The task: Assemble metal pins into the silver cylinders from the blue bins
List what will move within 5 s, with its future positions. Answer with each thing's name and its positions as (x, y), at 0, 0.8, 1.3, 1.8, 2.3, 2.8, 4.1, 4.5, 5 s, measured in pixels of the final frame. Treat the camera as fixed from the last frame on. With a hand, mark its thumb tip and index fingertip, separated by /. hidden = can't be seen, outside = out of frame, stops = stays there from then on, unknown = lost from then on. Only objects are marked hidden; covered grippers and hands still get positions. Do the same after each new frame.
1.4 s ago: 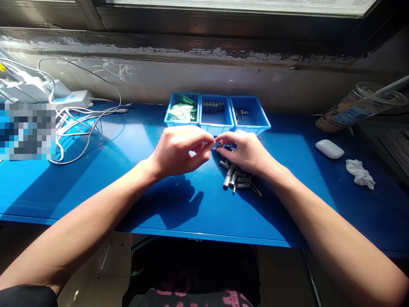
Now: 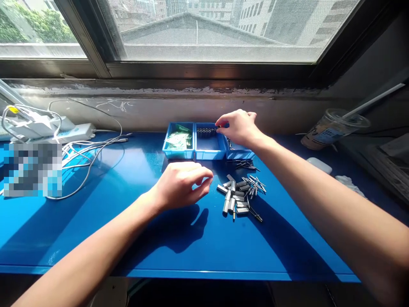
silver metal cylinder: (231, 178) (231, 178) (231, 178) (231, 178) (231, 178) (231, 178) (232, 180) (231, 179) (223, 187)
left hand: (209, 179)/(212, 179) (213, 185)/(215, 186) (212, 186)/(215, 187) (212, 185)/(214, 186) (211, 187)/(214, 181) (213, 190)/(216, 184) (213, 190)/(216, 184) (213, 190)/(216, 183) (221, 189)/(215, 192)
right hand: (220, 129)/(216, 128) (218, 133)/(215, 134) (219, 130)/(214, 132) (219, 131)/(215, 132) (221, 158)/(220, 158) (228, 197)/(232, 179) (229, 194)/(234, 179) (229, 190)/(237, 181) (221, 197)/(223, 188)

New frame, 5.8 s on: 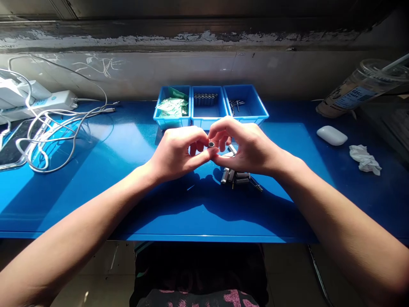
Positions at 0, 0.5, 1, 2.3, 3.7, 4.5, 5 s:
left hand: (216, 149)/(206, 150) (215, 147)/(203, 151) (208, 147)/(206, 143) (206, 142)/(205, 142) (187, 122)/(188, 97) (203, 142)/(200, 144) (207, 146)/(204, 147)
right hand: (213, 154)/(210, 142) (215, 153)/(206, 144) (215, 146)/(208, 129) (221, 98)/(217, 96) (219, 92)/(217, 93) (216, 114)/(219, 111) (227, 136)/(231, 135)

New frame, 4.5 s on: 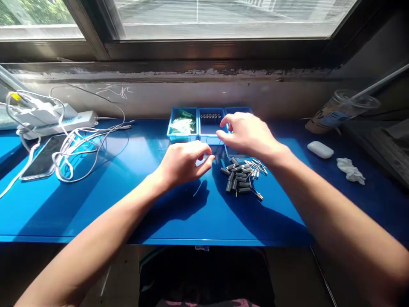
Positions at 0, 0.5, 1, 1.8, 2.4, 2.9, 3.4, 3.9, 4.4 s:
silver metal cylinder: (235, 162) (233, 162) (231, 162) (213, 152) (213, 145) (212, 146) (211, 147) (211, 146) (217, 121)
left hand: (211, 156)/(208, 157) (214, 159)/(211, 159) (214, 165)/(216, 161) (210, 157)/(209, 156) (213, 151)/(207, 151) (212, 150)/(203, 154) (213, 150)/(201, 156) (216, 151)/(201, 156) (209, 147)/(201, 149)
right hand: (220, 132)/(222, 129) (230, 150)/(234, 149) (231, 157)/(228, 157) (210, 152)/(213, 151) (212, 150)/(208, 147) (210, 152)/(205, 143) (209, 153)/(211, 149) (208, 150)/(207, 142) (215, 125)/(212, 120)

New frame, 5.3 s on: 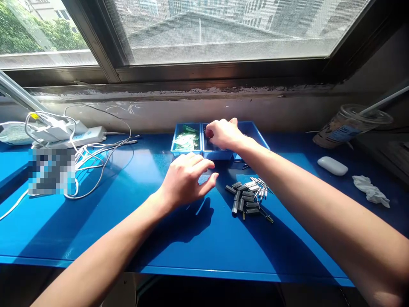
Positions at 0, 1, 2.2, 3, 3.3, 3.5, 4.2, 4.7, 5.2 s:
silver metal cylinder: (231, 189) (231, 189) (231, 189) (231, 189) (231, 189) (231, 189) (228, 191) (226, 180) (220, 174)
left hand: (215, 173)/(212, 170) (216, 175)/(214, 173) (216, 176)/(215, 173) (216, 176)/(215, 173) (215, 176)/(214, 172) (215, 177)/(214, 174) (215, 179)/(214, 174) (217, 181)/(217, 176) (220, 184)/(218, 182)
right hand: (215, 137)/(208, 139) (213, 130)/(207, 135) (213, 132)/(210, 136) (212, 131)/(210, 135) (213, 128)/(213, 132) (224, 164)/(226, 166) (225, 190)/(233, 190) (226, 185)/(224, 182) (221, 177)/(220, 175)

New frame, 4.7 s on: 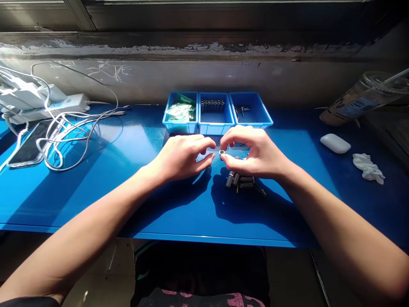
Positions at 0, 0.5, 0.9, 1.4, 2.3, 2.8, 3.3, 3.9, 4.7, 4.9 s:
silver metal cylinder: (222, 152) (216, 146) (214, 142) (214, 145) (214, 107) (209, 106) hidden hidden hidden hidden
right hand: (222, 158)/(220, 155) (217, 149)/(215, 147) (212, 151)/(212, 142) (213, 150)/(217, 146) (216, 111)/(213, 114) (216, 108)/(210, 112) (214, 103)/(208, 109) stops

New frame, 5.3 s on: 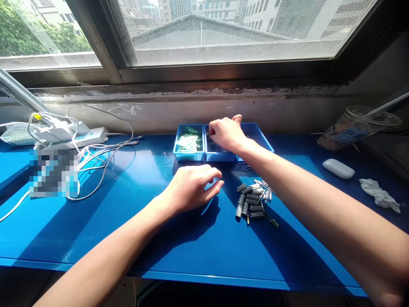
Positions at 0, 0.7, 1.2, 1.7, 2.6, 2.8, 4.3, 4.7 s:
silver metal cylinder: (242, 188) (239, 186) (227, 175) (226, 168) (215, 134) (216, 133) hidden hidden
thin metal pin: hidden hidden hidden hidden hidden hidden (264, 183) (277, 175)
left hand: (221, 182)/(219, 180) (221, 187)/(221, 180) (225, 175)/(222, 185) (235, 177)/(224, 173) (216, 168)/(216, 170) (216, 168)/(216, 171) (208, 292)/(216, 270) unknown
right hand: (215, 133)/(212, 136) (235, 185)/(239, 184) (228, 182)/(225, 172) (228, 173)/(227, 164) (219, 137)/(215, 138) (220, 136)/(215, 138) (268, 187)/(262, 184) (279, 181)/(274, 174)

